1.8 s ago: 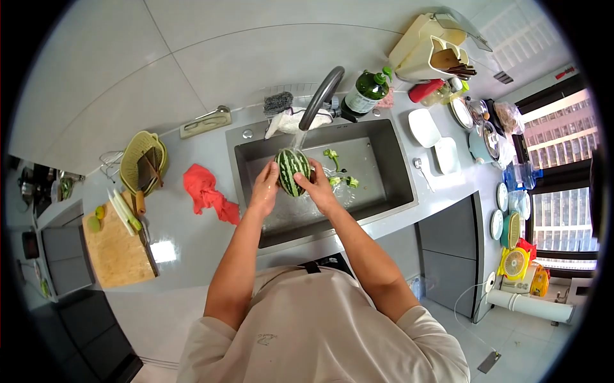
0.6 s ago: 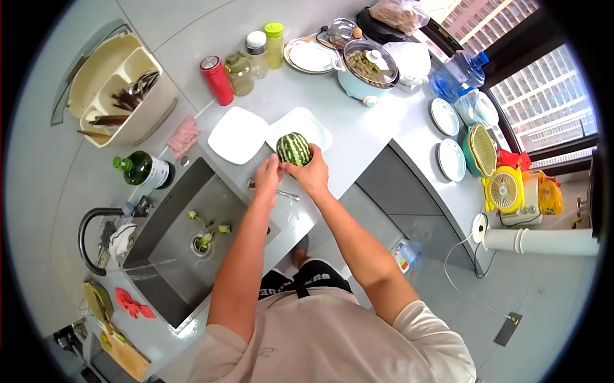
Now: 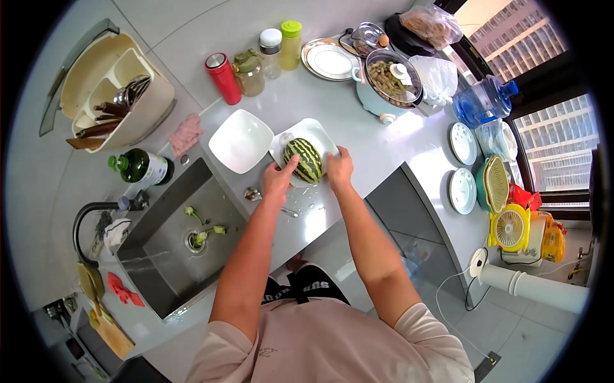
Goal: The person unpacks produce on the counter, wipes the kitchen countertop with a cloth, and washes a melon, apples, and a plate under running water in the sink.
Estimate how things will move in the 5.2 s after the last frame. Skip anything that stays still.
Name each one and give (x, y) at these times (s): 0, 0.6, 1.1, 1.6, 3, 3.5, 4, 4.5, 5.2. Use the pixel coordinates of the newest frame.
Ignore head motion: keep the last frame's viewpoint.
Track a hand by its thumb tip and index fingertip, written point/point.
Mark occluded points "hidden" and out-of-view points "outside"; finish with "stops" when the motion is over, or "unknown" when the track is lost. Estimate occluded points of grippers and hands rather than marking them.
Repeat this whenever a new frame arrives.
small striped green melon: (303, 160) (222, 239) (141, 309) (129, 306) (123, 303) stops
square white bowl: (305, 146) (227, 217) (143, 293) (129, 293) (124, 292) stops
green apple: (96, 323) (96, 323) (96, 323) (96, 323) (95, 321) (113, 325) (127, 290) (134, 269) (137, 280)
small yellow-green citrus fruit: (93, 315) (93, 315) (93, 315) (93, 315) (94, 316) (117, 327) (137, 278) (134, 258) (129, 260)
left hand: (298, 156)/(293, 161) (203, 248)/(205, 244) (129, 317)/(135, 314) (117, 312)/(123, 310) (94, 325)/(88, 325) (112, 334)/(102, 327) (117, 301)/(116, 289) (118, 270)/(124, 267) (119, 281)/(124, 278)
right hand: (333, 152)/(339, 148) (250, 232)/(252, 224) (153, 301)/(152, 296) (134, 297)/(133, 292) (93, 321)/(87, 316) (116, 336)/(109, 329) (128, 288)/(128, 278) (118, 255)/(120, 256) (111, 256)/(112, 260)

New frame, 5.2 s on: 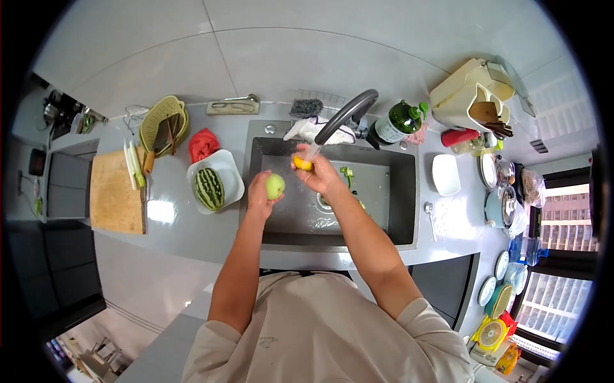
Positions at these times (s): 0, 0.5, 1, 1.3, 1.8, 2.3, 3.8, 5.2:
green apple: (274, 186) (260, 199) (243, 217) (258, 202) (305, 177) (309, 165) (313, 165) (318, 167)
small yellow-green citrus fruit: (303, 164) (277, 164) (236, 182) (229, 172) stops
left hand: (268, 171)/(272, 173) (267, 183)/(268, 185) (253, 200)/(257, 203) (253, 189)/(267, 189) (296, 157)/(304, 160) (294, 147)/(304, 149) (297, 145)/(306, 147) (295, 146)/(304, 144)
right hand: (308, 144)/(299, 148) (268, 163)/(274, 162) (228, 175)/(240, 181) (271, 177)/(271, 174) (305, 180)/(307, 165) (312, 171)/(312, 161) (314, 174)/(315, 163) (316, 173)/(315, 171)

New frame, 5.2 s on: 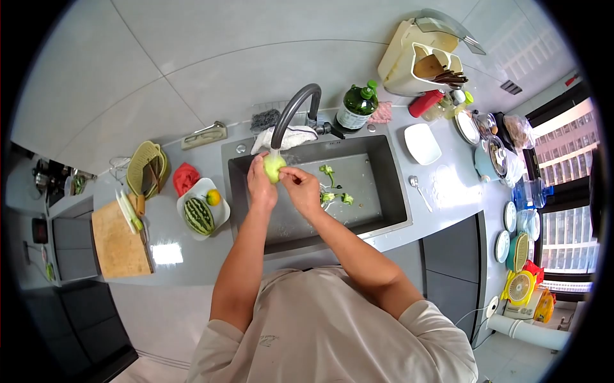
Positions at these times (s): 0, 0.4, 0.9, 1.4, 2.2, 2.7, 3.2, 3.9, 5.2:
green apple: (273, 168) (277, 169) (269, 175) (275, 175) (279, 183) (274, 172) (270, 166) (276, 170) (277, 170)
left hand: (259, 157)/(267, 152) (262, 158)/(268, 152) (254, 160)/(261, 157) (264, 160)/(273, 159) (273, 168)/(280, 167) (267, 156)/(272, 153) (258, 152)/(267, 152) (272, 159)/(279, 157) (265, 159)/(270, 161)
right hand: (282, 175)/(281, 173) (285, 176)/(284, 178) (290, 172)/(295, 164) (282, 168)/(287, 176) (286, 163)/(282, 179) (281, 156)/(287, 169) (274, 161)/(281, 168) (285, 162)/(289, 164) (281, 159)/(282, 162)

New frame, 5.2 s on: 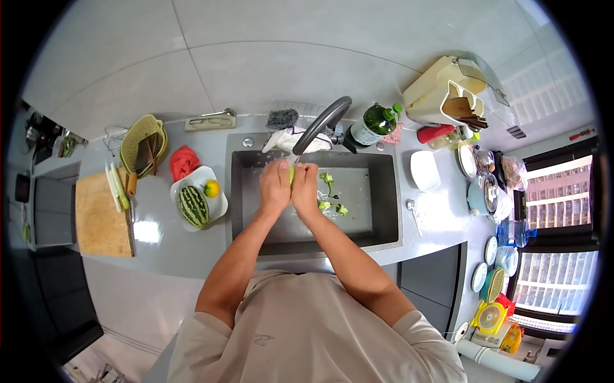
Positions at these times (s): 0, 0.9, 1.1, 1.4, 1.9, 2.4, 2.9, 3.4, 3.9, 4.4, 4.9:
left hand: (282, 162)/(285, 165) (282, 157)/(289, 158) (273, 158)/(283, 163) (281, 162)/(293, 164) (277, 154)/(288, 152) stops
right hand: (298, 165)/(296, 167) (299, 165)/(297, 166) (291, 178)/(296, 164) (298, 190)/(309, 173) (300, 163)/(296, 163) (290, 165)/(294, 160) (301, 159)/(302, 160) (302, 157)/(287, 182) (301, 156)/(292, 182) (302, 167)/(304, 160) (301, 161)/(303, 168)

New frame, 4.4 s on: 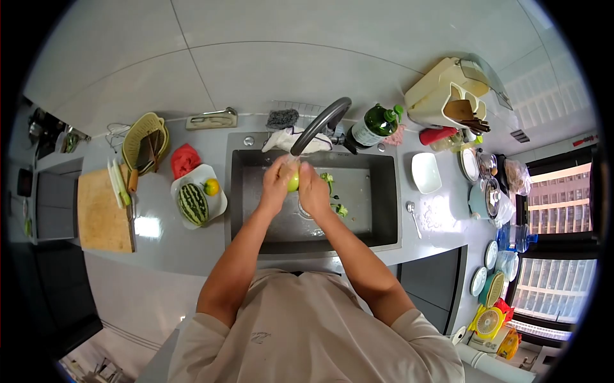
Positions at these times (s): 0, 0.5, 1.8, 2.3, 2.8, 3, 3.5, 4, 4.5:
green apple: (293, 178) (293, 173) (296, 173) (224, 198) (216, 202) stops
left hand: (285, 162)/(291, 158) (282, 158)/(288, 157) (282, 170)/(286, 160) (204, 212)/(200, 198) (202, 215)/(200, 198) (232, 207)/(233, 187) (316, 182)/(318, 156) (318, 185)/(318, 160) (306, 209)/(313, 189)
right hand: (300, 168)/(302, 161) (300, 161)/(302, 168) (293, 174)/(302, 162) (216, 215)/(226, 188) (218, 218)/(222, 190) (254, 209)/(262, 185) (345, 168)/(359, 152) (348, 173)/(362, 155) (358, 225)/(362, 206)

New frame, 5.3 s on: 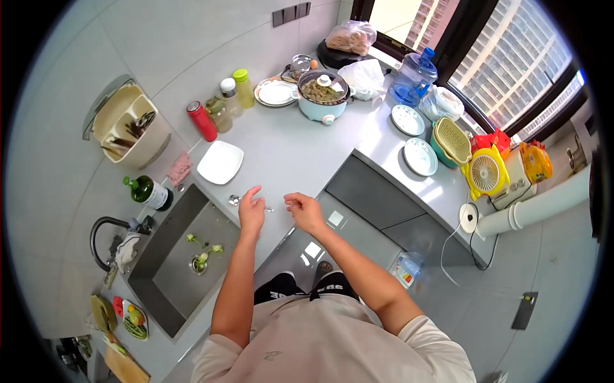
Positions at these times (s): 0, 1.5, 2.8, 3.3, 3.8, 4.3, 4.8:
small white plate stacked on a tan plate: (276, 92) (277, 93) (280, 127) (279, 129) (281, 130) (303, 142) (361, 144)
large round white plate: hidden (277, 94) (279, 126) stops
left hand: (264, 200)/(261, 189) (263, 102)/(259, 104) (260, 137)/(254, 133) (257, 137)/(252, 132) (262, 140)/(256, 135) (284, 145)/(279, 142) (343, 148)/(339, 149)
right hand: (294, 204)/(285, 198) (280, 102)/(281, 105) (298, 125)/(304, 126) (297, 131)/(301, 130) (298, 131)/(301, 125) (324, 147)/(324, 142) (380, 146)/(380, 143)

